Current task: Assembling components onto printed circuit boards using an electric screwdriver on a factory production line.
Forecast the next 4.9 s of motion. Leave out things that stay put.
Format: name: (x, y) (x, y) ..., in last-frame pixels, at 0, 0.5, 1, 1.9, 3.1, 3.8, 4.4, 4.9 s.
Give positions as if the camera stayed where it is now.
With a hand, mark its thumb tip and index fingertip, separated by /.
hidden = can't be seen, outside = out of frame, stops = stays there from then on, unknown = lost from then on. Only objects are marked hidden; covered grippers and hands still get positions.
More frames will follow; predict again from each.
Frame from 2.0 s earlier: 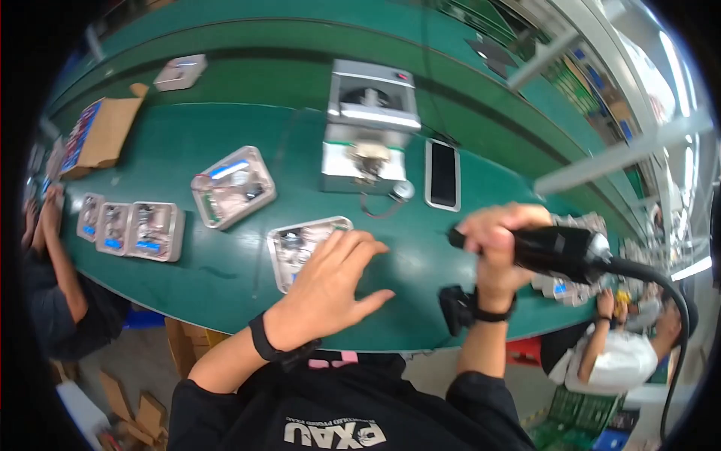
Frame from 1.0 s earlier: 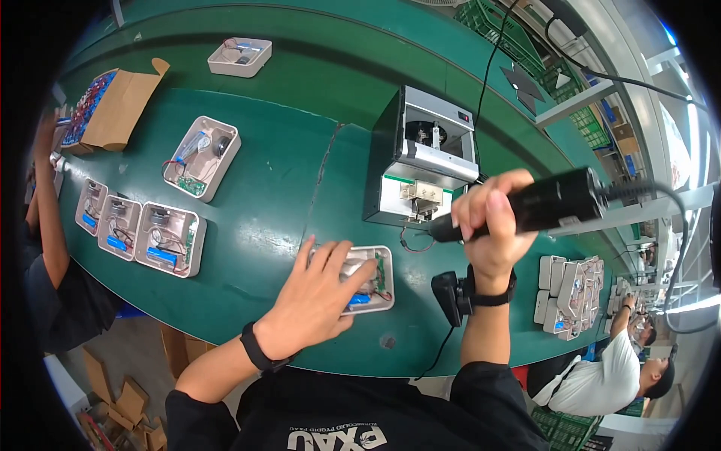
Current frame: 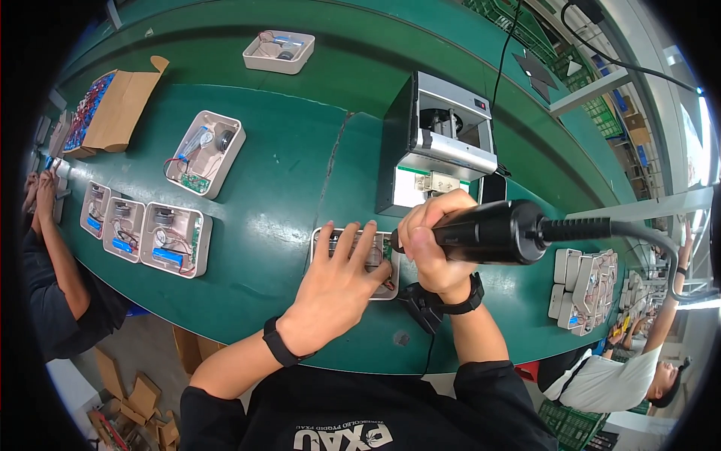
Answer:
black electric screwdriver: (473, 233) (560, 239) (540, 275) (478, 301) (539, 287) (587, 258) (555, 240) (501, 269)
white housing with circuit board and battery: (355, 263) (356, 266) (356, 266) (356, 266) (369, 75) stops
white housing with circuit board and battery: (278, 52) (278, 52) (330, 59) (271, 141) (282, 131) (256, 132) (341, 243) (361, 268)
left hand: (362, 285)/(379, 266) (363, 272)/(375, 217) (312, 72)/(320, 63) (304, 178)/(300, 161) (425, 115)/(401, 79) (248, 174)/(254, 101) (335, 303)/(373, 219) (365, 313)/(366, 233)
right hand: (406, 227)/(429, 220) (513, 215)/(521, 210) (511, 269)/(511, 255) (419, 303)/(437, 286) (522, 289)/(519, 274) (579, 256)/(564, 240) (529, 238)/(518, 231) (436, 270)/(455, 254)

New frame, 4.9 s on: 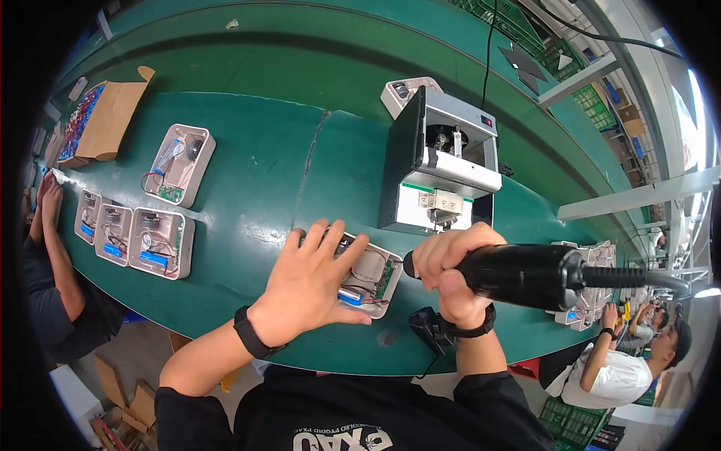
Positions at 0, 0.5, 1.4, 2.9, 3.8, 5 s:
black electric screwdriver: (498, 273) (486, 266) (548, 230) (557, 230) (511, 288) (538, 280)
white housing with circuit board and battery: (179, 165) (179, 165) (179, 165) (185, 163) (369, 283) (374, 271)
white housing with circuit board and battery: (358, 274) (357, 275) (366, 268) (271, 105) stops
left hand: (364, 317)/(361, 238) (365, 319)/(361, 240) (362, 298)/(386, 257) (216, 154)/(194, 107) (364, 267)/(324, 279) (391, 300)/(375, 230)
right hand: (434, 277)/(452, 259) (427, 270)/(441, 254) (537, 222)/(524, 213) (538, 218)/(530, 213) (464, 301)/(469, 279) (518, 289)/(507, 272)

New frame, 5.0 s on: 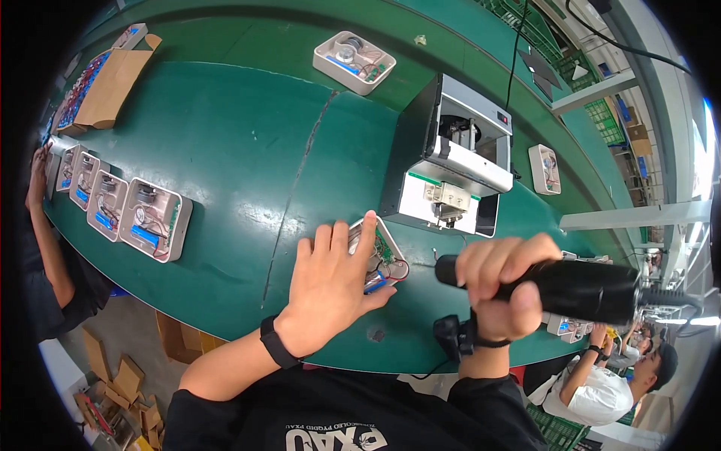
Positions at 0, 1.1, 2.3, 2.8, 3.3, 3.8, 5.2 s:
black electric screwdriver: (544, 285) (522, 282) (489, 278) (461, 255) (561, 247) (501, 285) (583, 270)
white housing with circuit board and battery: (366, 259) (339, 261) (477, 84) stops
white housing with circuit board and battery: (155, 219) (155, 219) (336, 270) (331, 272) (368, 264) (368, 264) (323, 63)
white housing with circuit board and battery: (130, 37) (130, 37) (130, 37) (130, 37) (130, 37) (130, 37) (249, 29)
left hand: (381, 291)/(371, 216) (345, 282)/(352, 210) (359, 305)/(371, 238) (354, 304)/(370, 235) (388, 288)/(370, 224) (388, 287)/(371, 225) (242, 55)/(229, 12)
right hand: (523, 294)/(511, 274) (531, 288)/(512, 269) (426, 278)/(436, 257) (380, 252)/(402, 244) (532, 222)/(525, 224) (438, 282)/(458, 273) (547, 266)/(538, 254)

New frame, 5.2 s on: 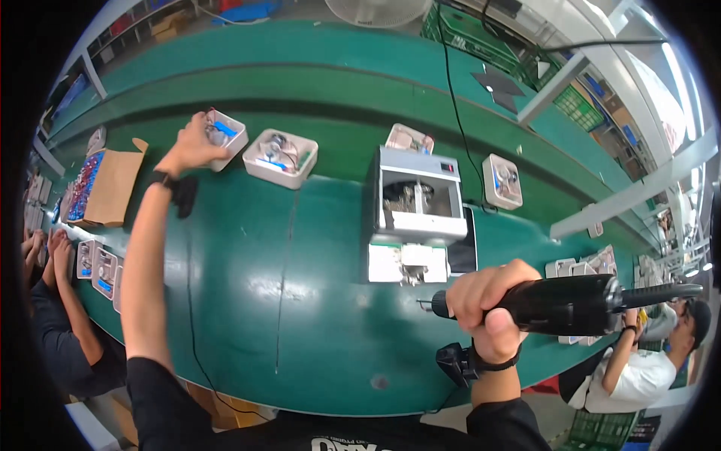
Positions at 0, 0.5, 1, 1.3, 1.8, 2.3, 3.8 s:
black electric screwdriver: (532, 304) (478, 367) (431, 335) (426, 332) (503, 296) (458, 309) (502, 341)
white housing with circuit board and battery: (222, 138) (322, 384) (325, 377) (315, 378) (332, 357) (344, 343) (334, 179)
white housing with circuit board and battery: (121, 290) (121, 290) (121, 290) (121, 290) (121, 290) (121, 290) (326, 335)
left hand: (225, 154)/(205, 112) (335, 388)/(341, 331) (341, 384)/(346, 332) (336, 383)/(343, 326) (365, 370)/(362, 310) (378, 359)/(370, 299) (331, 350)/(332, 290)
right hand: (485, 312)/(488, 298) (441, 384)/(441, 352) (371, 344)/(387, 330) (362, 342)/(380, 330) (474, 288)/(473, 280) (402, 317)/(418, 305) (479, 351)/(474, 329)

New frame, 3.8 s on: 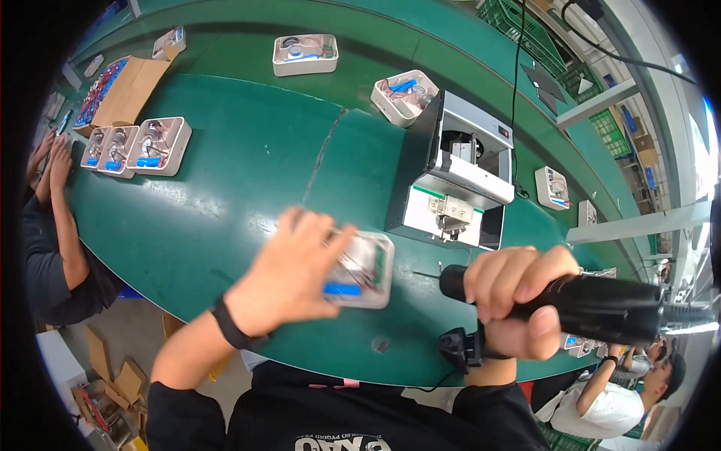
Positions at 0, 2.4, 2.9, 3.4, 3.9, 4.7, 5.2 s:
black electric screwdriver: (555, 301) (494, 278) (530, 275) (558, 255) (567, 322) (484, 282) (482, 285)
white housing with circuit board and battery: (353, 268) (369, 265) (330, 261) (365, 71) stops
white housing with circuit board and battery: (169, 43) (169, 43) (169, 43) (262, 37) (366, 273) (352, 300) (346, 296)
left hand: (332, 298)/(348, 230) (389, 299)/(361, 230) (339, 293)/(336, 215) (280, 51)/(234, 37) (314, 298)/(354, 222) (330, 324)/(366, 263) (330, 326)/(368, 262)
right hand: (536, 307)/(522, 287) (446, 277)/(453, 266) (519, 281)/(504, 268) (517, 245)/(514, 238) (536, 343)/(541, 309) (415, 283)/(432, 273) (415, 286)/(430, 272)

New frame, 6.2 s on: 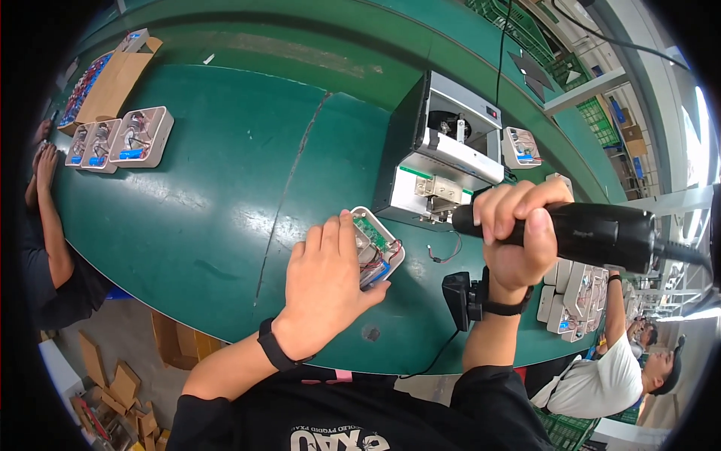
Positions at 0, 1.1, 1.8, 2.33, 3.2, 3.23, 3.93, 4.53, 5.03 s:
black electric screwdriver: (558, 231) (536, 277) (524, 248) (553, 244) (505, 224) (506, 224) (558, 242) (505, 276) (567, 275)
white housing with circuit board and battery: (363, 250) (307, 249) (346, 47) stops
white housing with circuit board and battery: (142, 136) (142, 136) (205, 162) (375, 257) (378, 255) (378, 255) (379, 256) (376, 257) (314, 230)
left hand: (373, 286)/(344, 218) (317, 273)/(314, 195) (197, 209)/(206, 130) (366, 291)/(388, 223) (373, 290)/(385, 221) (374, 290)/(386, 221) (383, 291)/(373, 220) (383, 295)/(375, 219) (308, 264)/(320, 187)
right hand: (539, 213)/(522, 214) (522, 271)/(506, 257) (520, 275)/(497, 238) (538, 258)/(506, 231) (458, 235)/(451, 216) (459, 234)/(451, 216) (539, 262)/(510, 229) (461, 293)/(455, 264) (570, 298)/(531, 261)

